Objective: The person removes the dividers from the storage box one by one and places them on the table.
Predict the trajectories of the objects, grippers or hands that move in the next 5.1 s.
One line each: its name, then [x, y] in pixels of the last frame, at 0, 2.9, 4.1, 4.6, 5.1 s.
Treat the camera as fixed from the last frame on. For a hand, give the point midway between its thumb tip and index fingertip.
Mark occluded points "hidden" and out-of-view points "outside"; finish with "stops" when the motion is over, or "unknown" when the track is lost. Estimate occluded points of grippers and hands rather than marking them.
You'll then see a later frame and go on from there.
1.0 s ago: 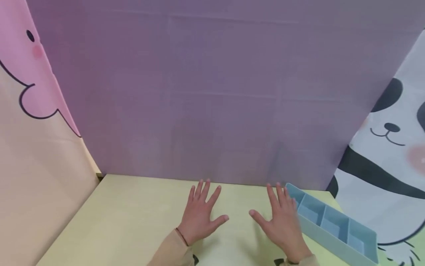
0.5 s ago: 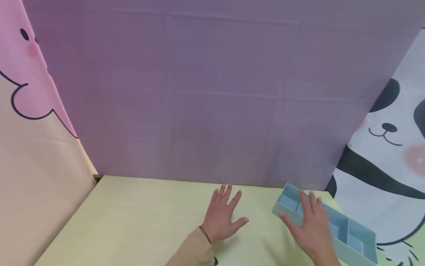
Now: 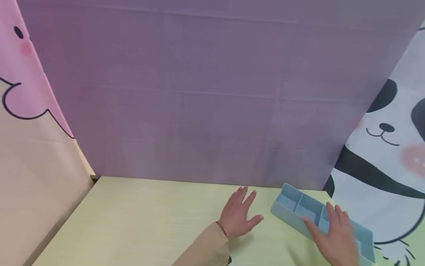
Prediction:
light blue storage box: [323, 225] [322, 226] [311, 226] [304, 225] [298, 224]
light blue divider panel: hidden [340, 230] [329, 229] [323, 228] [317, 225]
left hand: [258, 203] [281, 208] [265, 209] [260, 208] [254, 207]

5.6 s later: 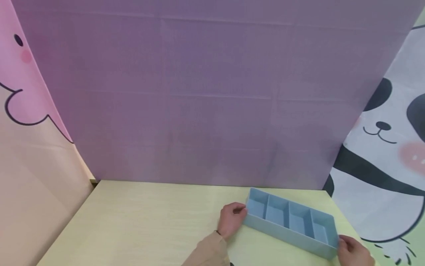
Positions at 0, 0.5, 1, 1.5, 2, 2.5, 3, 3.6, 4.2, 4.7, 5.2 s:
light blue storage box: [292, 222] [284, 221] [280, 221] [273, 219] [268, 217] [265, 217] [261, 216] [257, 215] [251, 214] [247, 213] [242, 212]
light blue divider panel: [309, 223] [302, 221] [297, 220] [291, 218] [287, 217] [283, 216] [280, 214] [275, 214] [270, 212] [265, 210] [261, 209]
left hand: [247, 208] [241, 207] [236, 208] [231, 208] [226, 207] [223, 208] [219, 208] [215, 209] [210, 209] [205, 209] [201, 209]
right hand: [345, 242] [336, 238] [330, 235] [323, 233] [316, 228] [312, 226] [308, 224] [303, 223] [297, 220] [292, 218] [287, 217]

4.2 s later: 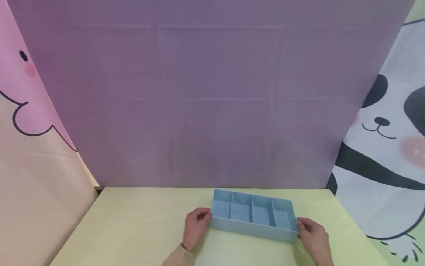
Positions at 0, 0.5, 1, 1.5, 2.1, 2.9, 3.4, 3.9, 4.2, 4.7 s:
light blue storage box: [254, 215] [249, 214] [244, 213] [241, 213] [237, 213] [232, 213] [230, 213] [228, 212] stops
light blue divider panel: [272, 212] [267, 211] [263, 209] [259, 209] [255, 208] [251, 208] [250, 208] [248, 207] stops
left hand: [212, 211] [207, 211] [203, 211] [200, 212] [196, 212] [192, 213] [190, 213] [188, 214] stops
right hand: [300, 220] [295, 218] [290, 216] [285, 215] [281, 213] [276, 213] [275, 213] [272, 212] stops

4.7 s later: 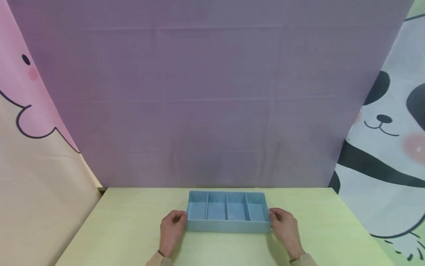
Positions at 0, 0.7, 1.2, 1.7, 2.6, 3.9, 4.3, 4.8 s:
right hand: [271, 211] [270, 211] [270, 210] [270, 211] [270, 209] [250, 206] [247, 207] [246, 207]

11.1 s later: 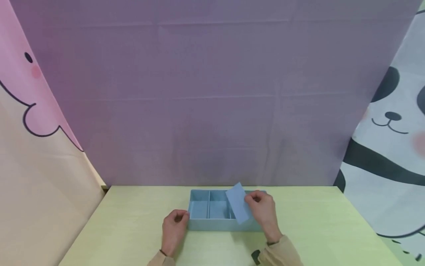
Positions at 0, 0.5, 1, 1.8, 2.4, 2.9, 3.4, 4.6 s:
light blue divider panel: [239, 203] [226, 216] [217, 230] [209, 248] [206, 250] [204, 252] [200, 254] [200, 254]
right hand: [247, 197] [233, 207] [223, 220] [211, 240] [212, 248] [213, 253] [212, 257] [213, 258]

